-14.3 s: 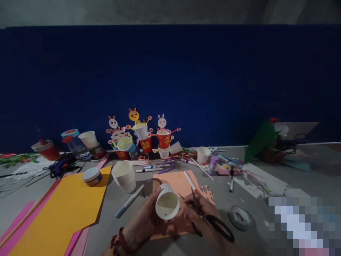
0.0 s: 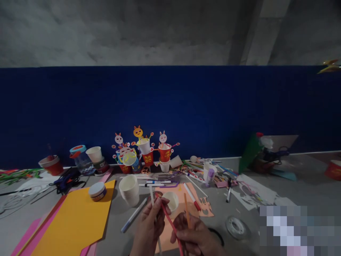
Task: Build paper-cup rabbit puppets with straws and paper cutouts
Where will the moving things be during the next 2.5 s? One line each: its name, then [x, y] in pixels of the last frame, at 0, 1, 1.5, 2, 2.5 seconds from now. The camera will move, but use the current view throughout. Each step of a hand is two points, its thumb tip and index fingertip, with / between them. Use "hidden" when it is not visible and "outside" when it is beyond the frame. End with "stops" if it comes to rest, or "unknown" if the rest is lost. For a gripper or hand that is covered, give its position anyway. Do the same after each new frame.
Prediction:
left hand: [161, 198]/[167, 202] [171, 212]/[173, 220] unknown
right hand: [177, 234]/[176, 230] [200, 204]/[192, 206] [178, 239]/[170, 227] [178, 228]/[182, 241] [175, 232]/[184, 240]

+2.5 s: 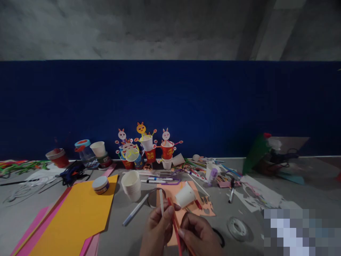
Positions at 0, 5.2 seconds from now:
bunch of white, red and orange straws: [173, 220] [164, 216]
left hand: [174, 207]/[175, 209] [168, 202]/[168, 202]
right hand: [176, 228]/[184, 237] [187, 226]/[187, 232]

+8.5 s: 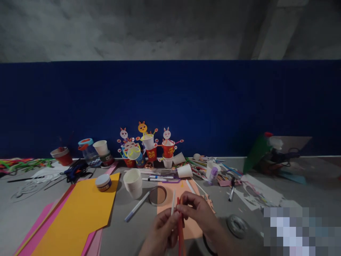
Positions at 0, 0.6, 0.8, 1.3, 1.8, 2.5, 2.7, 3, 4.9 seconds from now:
black-handled scissors: [208, 245] [208, 245] [208, 245] [208, 245] [208, 245] [208, 245] [208, 245] [208, 245] [206, 228]
bunch of white, red and orange straws: [179, 223] [177, 218] [177, 218] [175, 219] [176, 221] [175, 222] [176, 222] [176, 222] [172, 213]
left hand: [178, 209]/[181, 221] [177, 211]/[178, 211] [179, 211]/[179, 212] [178, 212]/[180, 212] [180, 210]/[181, 213] [181, 208]/[183, 211] [183, 209]/[184, 213] [182, 211]/[184, 211] [177, 208]/[182, 216]
right hand: [177, 205]/[183, 210] [175, 204]/[181, 208] [174, 203]/[180, 209] [174, 202]/[180, 202] [174, 201]/[177, 203] [175, 199]/[182, 205] [175, 199]/[180, 205] [174, 201]/[178, 207] [211, 233]/[206, 227]

